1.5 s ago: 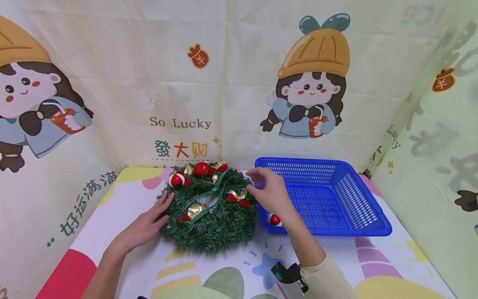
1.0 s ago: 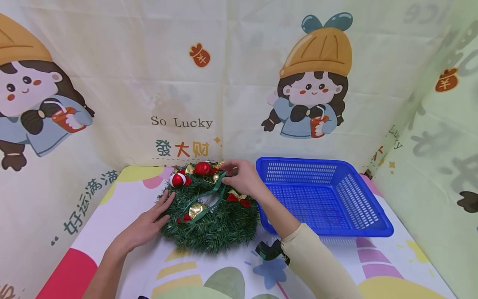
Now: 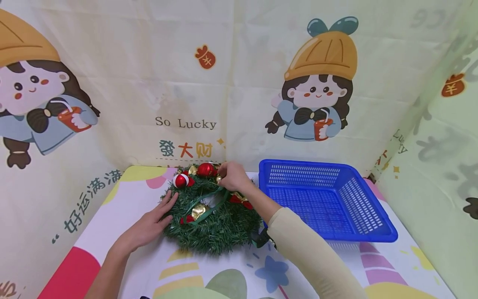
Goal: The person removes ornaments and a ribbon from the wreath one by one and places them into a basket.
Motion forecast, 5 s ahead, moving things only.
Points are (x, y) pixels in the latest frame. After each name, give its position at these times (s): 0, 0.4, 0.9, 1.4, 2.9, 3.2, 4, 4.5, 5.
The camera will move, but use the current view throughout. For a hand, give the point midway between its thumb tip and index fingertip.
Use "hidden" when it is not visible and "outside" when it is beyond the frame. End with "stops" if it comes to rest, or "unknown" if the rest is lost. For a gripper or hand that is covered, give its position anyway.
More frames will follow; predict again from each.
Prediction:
small gold ball ornament: (219, 179) (219, 179) (219, 180) (219, 180) (219, 180) (219, 180) (221, 175) (227, 178) (242, 183)
right hand: (217, 179) (218, 180) (217, 181) (216, 181) (218, 183) (218, 182) (219, 178) (224, 183) (239, 188)

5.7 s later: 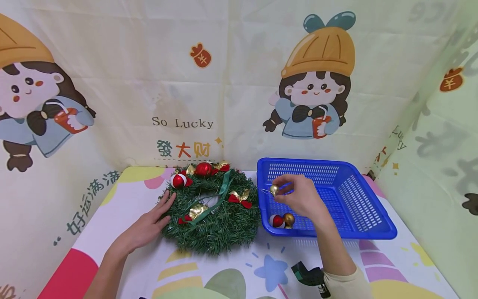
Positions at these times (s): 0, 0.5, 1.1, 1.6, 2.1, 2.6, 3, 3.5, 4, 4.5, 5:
small gold ball ornament: (274, 190) (277, 202) (276, 207) (274, 209) (271, 212) (271, 213) (271, 213) (271, 214) (271, 214) (271, 214) hidden
right hand: (274, 194) (277, 207) (277, 212) (274, 213) (272, 215) (271, 214) (272, 213) (272, 211) (273, 199) (269, 182) (250, 176)

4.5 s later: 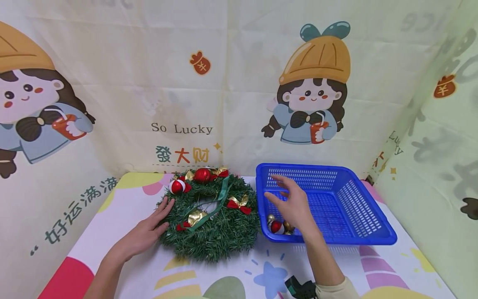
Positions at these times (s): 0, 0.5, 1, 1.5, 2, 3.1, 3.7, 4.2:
right hand: (268, 186) (249, 181) (225, 178) (209, 173) (205, 173) (199, 176) stops

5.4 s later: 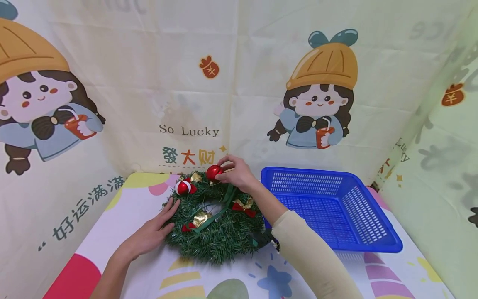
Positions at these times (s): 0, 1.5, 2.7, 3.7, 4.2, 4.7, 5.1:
large red ball ornament: (215, 174) (243, 184) (278, 195) (287, 206) (287, 211) stops
right hand: (214, 172) (245, 181) (283, 192) (289, 203) (289, 210) stops

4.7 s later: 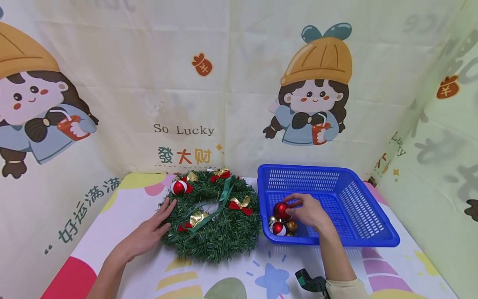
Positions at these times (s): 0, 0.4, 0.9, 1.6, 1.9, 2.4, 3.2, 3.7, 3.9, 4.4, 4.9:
right hand: (286, 209) (285, 209) (286, 208) (286, 199) (286, 192) (275, 187) (237, 181) (210, 181) (202, 182) (183, 185) (177, 187)

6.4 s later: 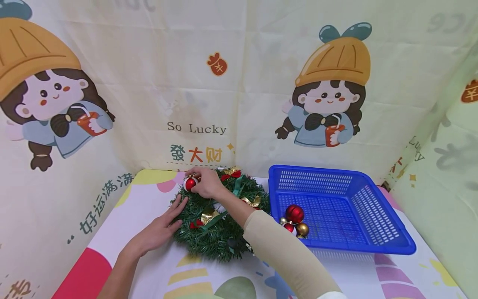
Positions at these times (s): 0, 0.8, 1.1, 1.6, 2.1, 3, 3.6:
red and white ball ornament: (191, 184) (192, 183) (194, 183) (199, 184) (210, 186) (237, 192) (262, 189)
right hand: (186, 183) (186, 183) (188, 184) (195, 183) (205, 185) (235, 192) (262, 189)

